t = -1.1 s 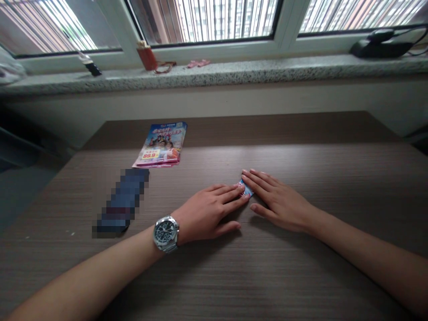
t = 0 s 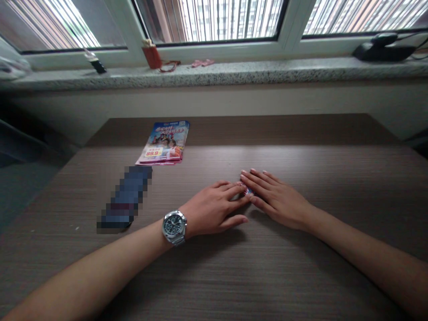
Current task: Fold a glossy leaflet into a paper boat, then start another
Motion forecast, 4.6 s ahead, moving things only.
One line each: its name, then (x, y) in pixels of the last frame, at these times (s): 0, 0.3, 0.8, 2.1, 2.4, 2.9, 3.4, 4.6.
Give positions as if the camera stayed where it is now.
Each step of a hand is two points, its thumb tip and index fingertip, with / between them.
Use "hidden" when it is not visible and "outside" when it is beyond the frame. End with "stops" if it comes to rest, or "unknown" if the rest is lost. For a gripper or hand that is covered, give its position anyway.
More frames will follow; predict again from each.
left hand: (248, 222)/(253, 199) (248, 222)/(255, 198) (248, 220)/(254, 198) (239, 199)/(242, 194) (236, 194)/(238, 193) (239, 197)/(243, 194) (244, 198)/(245, 195) (234, 184)/(232, 183)
right hand: (250, 200)/(240, 178) (250, 198)/(241, 177) (249, 197)/(242, 173) (255, 195)/(244, 181) (255, 195)/(245, 182) (253, 195)/(247, 189) (253, 199)/(251, 197) (260, 187)/(258, 184)

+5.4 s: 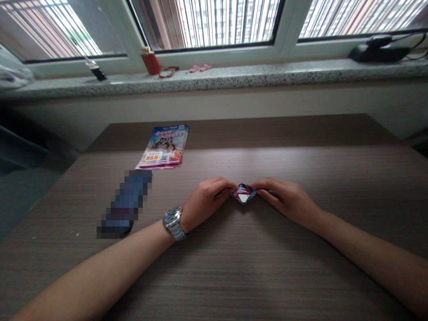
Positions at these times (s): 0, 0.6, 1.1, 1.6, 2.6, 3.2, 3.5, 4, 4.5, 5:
left hand: (233, 192)/(239, 191) (238, 204)/(233, 195) (236, 201)/(232, 198) (234, 198)/(230, 197) (236, 191)/(238, 188) (237, 193)/(243, 187) (239, 198)/(247, 187) (238, 196)/(243, 190) (238, 194)/(241, 188) (241, 197)/(241, 195)
right hand: (261, 194)/(251, 190) (256, 204)/(255, 197) (257, 201)/(261, 202) (257, 198)/(265, 200) (255, 192)/(244, 186) (254, 194)/(243, 186) (255, 192)/(243, 182) (255, 194)/(243, 186) (255, 197)/(244, 190) (254, 199)/(247, 197)

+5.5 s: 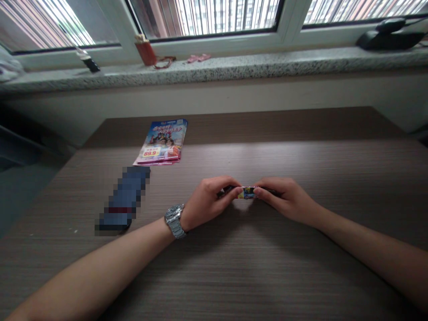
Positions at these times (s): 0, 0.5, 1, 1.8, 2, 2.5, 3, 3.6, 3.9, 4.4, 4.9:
folded glossy leaflet (paper boat): (247, 193) (248, 199) (248, 199) (247, 191) (245, 188) (247, 187) (251, 185) (248, 185) (249, 184) (251, 181) (247, 180)
left hand: (242, 192)/(243, 194) (245, 197)/(244, 200) (246, 200)/(245, 202) (242, 189)/(241, 192) (237, 186)/(242, 185) (234, 187)/(242, 183) (245, 205)/(249, 185) (244, 212)/(249, 185) (241, 212)/(247, 185) (246, 215)/(249, 184) (244, 211)/(246, 181)
right hand: (256, 192)/(252, 198) (251, 198)/(250, 198) (252, 199)/(253, 202) (253, 189)/(254, 193) (256, 185)/(253, 191) (258, 181)/(254, 186) (257, 179)/(251, 179) (248, 204)/(242, 174) (254, 202)/(248, 172) (257, 190)/(256, 165) (251, 200)/(244, 173)

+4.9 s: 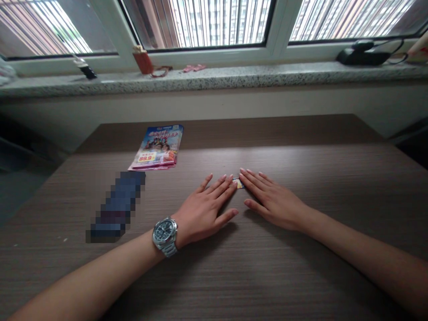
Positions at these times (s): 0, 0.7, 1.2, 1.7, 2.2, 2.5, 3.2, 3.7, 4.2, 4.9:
left hand: (238, 214)/(240, 185) (230, 214)/(235, 186) (236, 214)/(237, 186) (235, 204)/(236, 188) (230, 192)/(233, 188) (229, 190)/(234, 189) (237, 190)/(234, 183) (241, 191)/(235, 184) (240, 192)/(232, 179) (241, 197)/(236, 181)
right hand: (245, 203)/(239, 177) (256, 197)/(253, 171) (257, 193)/(251, 171) (255, 187)/(248, 179) (251, 194)/(251, 192) (249, 195)/(245, 194) (245, 194)/(242, 188) (242, 198)/(241, 192) (243, 197)/(241, 191) (247, 201)/(239, 187)

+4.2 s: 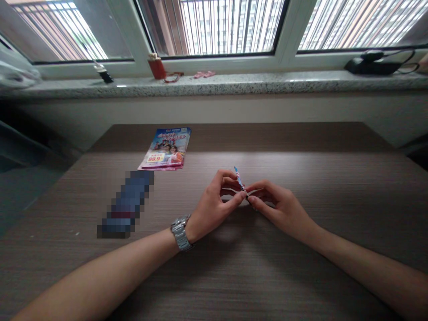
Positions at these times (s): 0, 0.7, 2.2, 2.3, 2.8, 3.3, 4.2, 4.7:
left hand: (247, 195)/(239, 182) (248, 201)/(243, 184) (247, 198)/(238, 185) (247, 199)/(239, 186) (244, 200)/(239, 187) (242, 199)/(237, 186) (232, 196)/(236, 172) (230, 190)/(234, 190)
right hand: (250, 200)/(248, 194) (253, 204)/(246, 190) (251, 201)/(249, 182) (250, 202)/(248, 183) (252, 204)/(247, 180) (254, 201)/(250, 177) (259, 194)/(257, 192) (260, 196)/(256, 187)

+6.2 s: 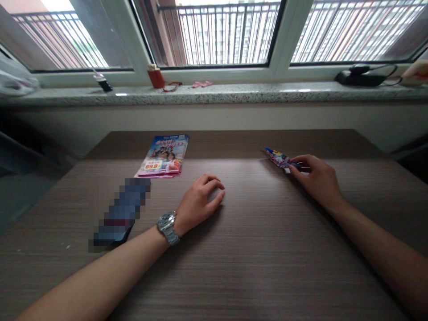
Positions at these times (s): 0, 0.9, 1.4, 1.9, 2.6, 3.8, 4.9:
flat glossy colourful leaflet: (165, 155) (165, 155) (165, 155) (163, 156) (212, 166) (242, 200) (242, 201)
left hand: (223, 193)/(226, 191) (224, 193)/(226, 193) (210, 183)/(210, 173) (203, 181)/(193, 164) (230, 209)/(230, 189) (235, 213)/(234, 187) (235, 213)/(234, 187)
right hand: (289, 167)/(291, 162) (253, 209)/(243, 194) (254, 208)/(243, 195) (254, 209)/(243, 195) (255, 207)/(244, 194) (250, 211)/(240, 193) (252, 206)/(246, 185)

